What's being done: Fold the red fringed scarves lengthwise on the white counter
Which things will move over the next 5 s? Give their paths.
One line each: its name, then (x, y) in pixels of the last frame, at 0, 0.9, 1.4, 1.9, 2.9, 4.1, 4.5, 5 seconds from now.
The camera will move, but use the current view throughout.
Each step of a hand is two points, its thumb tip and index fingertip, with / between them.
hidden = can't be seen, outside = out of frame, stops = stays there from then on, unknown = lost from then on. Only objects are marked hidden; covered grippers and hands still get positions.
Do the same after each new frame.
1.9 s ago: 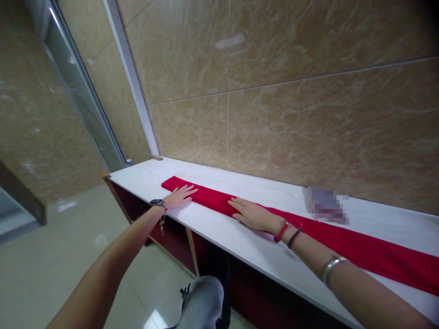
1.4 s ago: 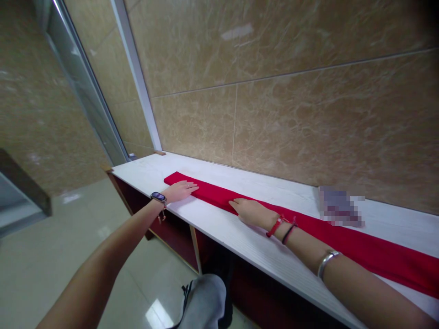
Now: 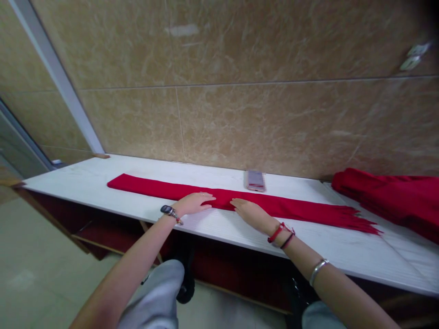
left hand: (209, 204)/(214, 197) (198, 206)/(220, 198) (208, 205)/(222, 199) (232, 206)/(237, 198) (269, 206)/(277, 209) (282, 211)/(279, 200) (270, 208)/(267, 197) (250, 205)/(246, 195)
right hand: (235, 208)/(227, 203) (255, 212)/(241, 207) (255, 212)/(243, 207) (268, 213)/(250, 203) (332, 219)/(308, 209) (333, 212)/(328, 203) (301, 210)/(295, 203) (312, 199)/(308, 192)

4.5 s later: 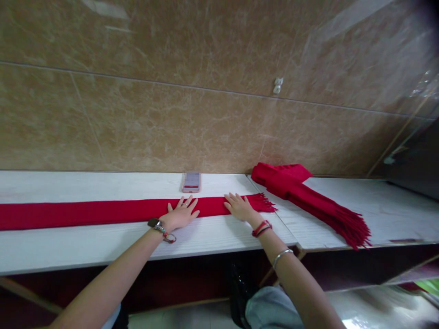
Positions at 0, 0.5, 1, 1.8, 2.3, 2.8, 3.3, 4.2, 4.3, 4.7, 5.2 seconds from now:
red fringed scarf: (151, 210) (151, 210) (151, 210) (151, 210) (151, 210) (151, 210) (151, 210) (151, 210) (148, 211) (145, 210) (131, 210)
left hand: (199, 210)/(198, 200) (180, 212)/(179, 202) (109, 215)/(109, 206) unknown
right hand: (226, 206)/(224, 200) (233, 194)/(232, 189) (173, 217)/(168, 210) (75, 230)/(78, 218) (76, 227)/(79, 216) (214, 209)/(208, 207) (248, 202)/(243, 198) (232, 203)/(230, 199) (233, 202)/(232, 199) (215, 201)/(219, 202) (164, 197)/(160, 202)

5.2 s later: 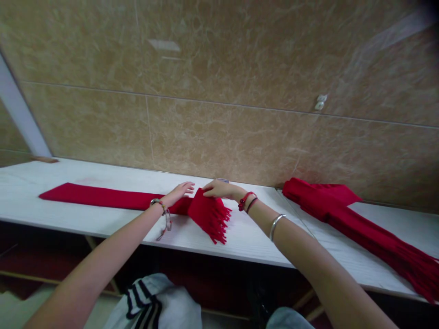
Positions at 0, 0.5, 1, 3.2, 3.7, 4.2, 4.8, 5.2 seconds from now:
red fringed scarf: (173, 204) (178, 205) (194, 209) (193, 208) (189, 206) stops
left hand: (195, 184)/(198, 187) (185, 202)/(187, 203) (187, 175)/(186, 179) unknown
right hand: (206, 196)/(202, 201) (207, 206)/(203, 200) (205, 194)/(206, 195) (272, 208)/(277, 213) (271, 212)/(268, 203) (263, 216)/(256, 209) (268, 219)/(260, 215) (271, 222)/(261, 217)

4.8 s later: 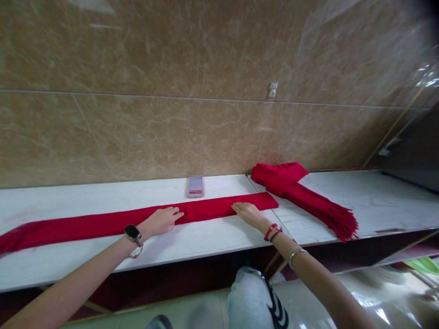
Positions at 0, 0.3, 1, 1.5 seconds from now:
left hand: (173, 220)/(184, 214) (169, 221)/(181, 218) (190, 219)/(196, 216) (189, 220)/(197, 220)
right hand: (239, 210)/(232, 208) (242, 212)/(233, 210) (224, 216)/(218, 213) (224, 217)/(219, 218)

